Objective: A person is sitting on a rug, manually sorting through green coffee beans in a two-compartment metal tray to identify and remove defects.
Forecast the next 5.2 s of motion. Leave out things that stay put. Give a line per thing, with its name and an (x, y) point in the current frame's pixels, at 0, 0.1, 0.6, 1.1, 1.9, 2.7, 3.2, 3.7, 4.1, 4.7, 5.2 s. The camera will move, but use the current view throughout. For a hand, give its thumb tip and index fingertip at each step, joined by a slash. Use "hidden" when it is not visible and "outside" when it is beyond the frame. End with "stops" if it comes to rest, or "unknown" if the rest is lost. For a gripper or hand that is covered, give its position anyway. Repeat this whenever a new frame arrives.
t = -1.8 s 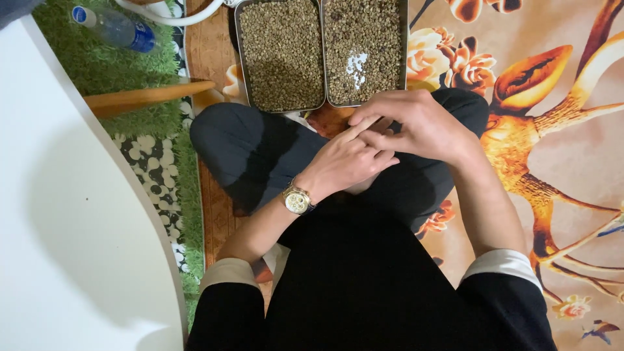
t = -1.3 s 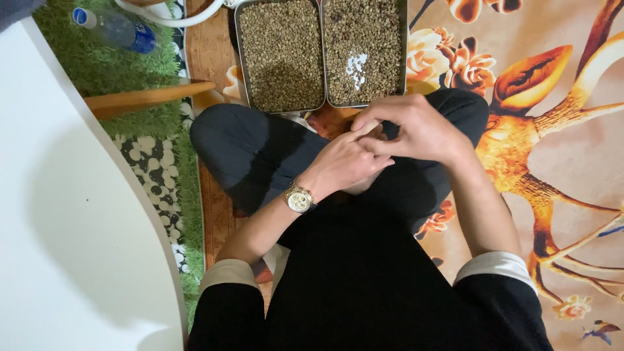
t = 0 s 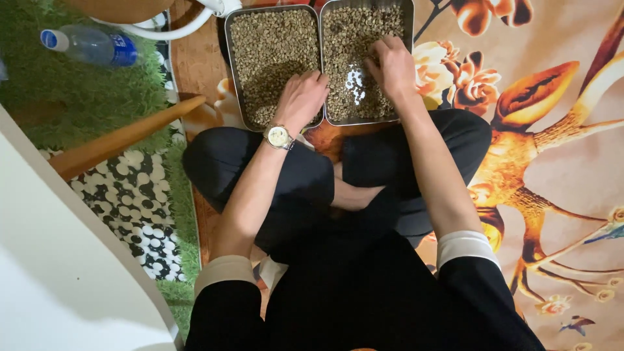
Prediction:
pile of green coffee beans: (359, 54) (357, 53) (359, 54) (360, 55) (372, 59) stops
left hand: (325, 88)/(321, 85) (324, 88)/(322, 84) (326, 89)/(324, 83) (325, 89)/(323, 82) (320, 91)/(324, 79) (329, 78)/(325, 80) (345, 66)/(351, 50) (349, 67)/(350, 63) (345, 59)/(349, 53) (318, 79)/(313, 77) (329, 103)/(322, 103)
right hand: (371, 61)/(373, 52) (367, 59)/(371, 54) (368, 58)/(369, 49) (365, 60)/(367, 52) (326, 95)/(321, 97) (438, 128)/(440, 121) (450, 108)/(451, 105) (446, 104)/(448, 102) (446, 104)/(447, 102) (448, 113)/(450, 111) (425, 118)/(437, 112)

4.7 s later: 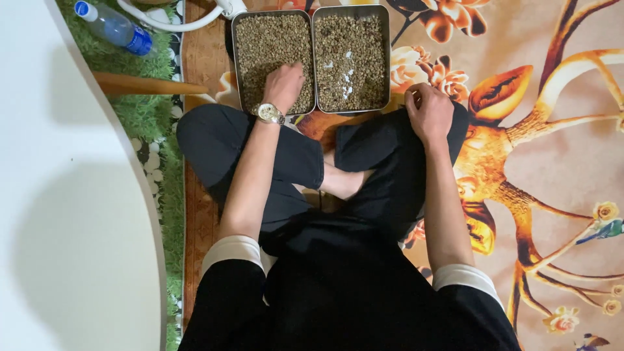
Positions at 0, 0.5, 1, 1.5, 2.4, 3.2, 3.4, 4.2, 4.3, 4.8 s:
left hand: (302, 76)/(298, 76) (312, 100)/(306, 100) (312, 94)/(310, 95) (311, 95)/(311, 94) (299, 78)/(297, 84) (309, 89)/(306, 90) (320, 93)/(314, 92) (314, 86)/(312, 86) (296, 85)/(297, 80) (301, 88)/(302, 85)
right hand: (410, 94)/(412, 93) (395, 107)/(404, 100) (367, 99)/(364, 90) (361, 99)/(361, 96) (363, 97)/(364, 91) (360, 99)/(360, 95) (357, 96)/(358, 94) (338, 84)/(333, 84) (355, 84)/(355, 84) (348, 101)/(347, 86)

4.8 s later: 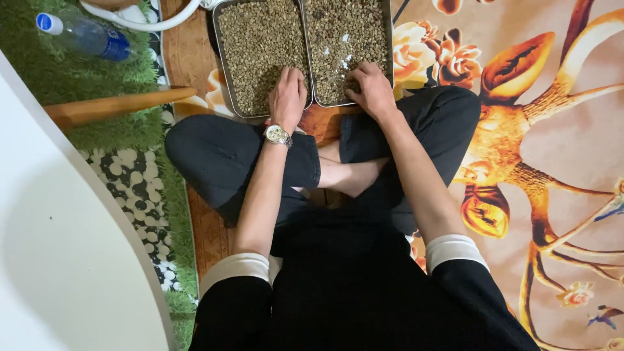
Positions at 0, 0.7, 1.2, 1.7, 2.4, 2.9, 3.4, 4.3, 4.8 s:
left hand: (298, 81)/(300, 79) (322, 97)/(312, 84) (306, 84)/(304, 84) (303, 91)/(303, 88) (320, 91)/(312, 89) (322, 89)/(319, 79) (319, 85)/(318, 81) (283, 84)/(279, 63) (303, 80)/(305, 80)
right hand: (351, 93)/(349, 77) (346, 83)/(348, 83) (325, 88)/(321, 87) (349, 102)/(353, 91) (346, 70)/(339, 72) (323, 80)/(317, 83) (328, 76)/(321, 83) (299, 81)/(285, 79) (344, 79)/(350, 54)

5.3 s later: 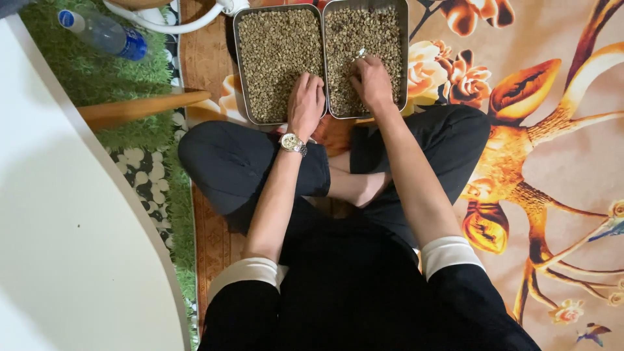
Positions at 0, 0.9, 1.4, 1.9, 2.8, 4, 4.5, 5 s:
left hand: (319, 87)/(321, 85) (323, 87)/(324, 86) (320, 80)/(319, 76) (319, 81)/(319, 79) (321, 83)/(321, 80) (316, 81)/(314, 76) stops
right hand: (356, 80)/(355, 71) (377, 80)/(372, 86) (318, 111)/(320, 100) (357, 94)/(360, 78) (358, 86)/(356, 75) (328, 69)/(316, 68) (342, 64)/(314, 76) (354, 66)/(322, 74)

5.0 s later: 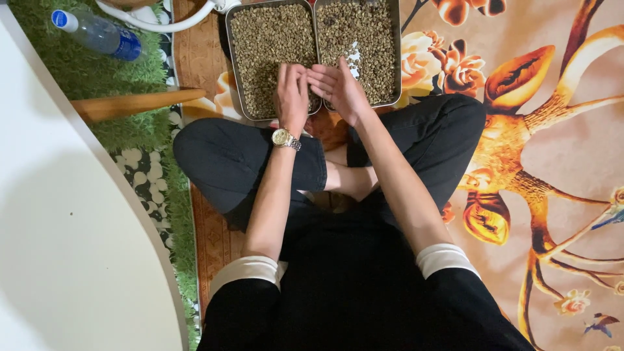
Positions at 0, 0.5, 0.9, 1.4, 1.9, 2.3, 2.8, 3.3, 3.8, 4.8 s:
left hand: (303, 71)/(303, 71) (323, 85)/(317, 81) (290, 83)/(297, 75) (299, 87)/(305, 80) (302, 88)/(306, 83) (300, 90)/(306, 82) (302, 89)/(306, 84) (296, 77)/(296, 68) (323, 82)/(321, 81) (341, 72)/(345, 60)
right hand: (342, 57)/(311, 67) (338, 49)/(305, 55) (339, 56)/(309, 59) (341, 106)/(336, 82) (341, 99)/(339, 83) (330, 94)/(326, 85) (327, 93)/(327, 86) (319, 92)/(315, 82) (364, 92)/(364, 85) (385, 96)/(383, 91)

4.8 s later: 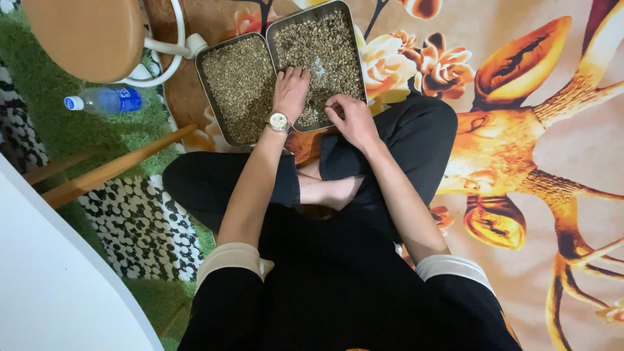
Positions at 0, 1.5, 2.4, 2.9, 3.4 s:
pile of green coffee beans: (320, 64) (314, 79) (316, 80) (314, 86) (319, 89)
left hand: (305, 87)/(305, 75) (252, 121)/(250, 121) (254, 123)/(252, 122) (259, 123)/(257, 121) (259, 125)/(257, 121)
right hand: (329, 111)/(328, 106) (307, 110)/(309, 80) (287, 103)/(292, 74) (285, 91)/(284, 73) (280, 117)/(275, 92)

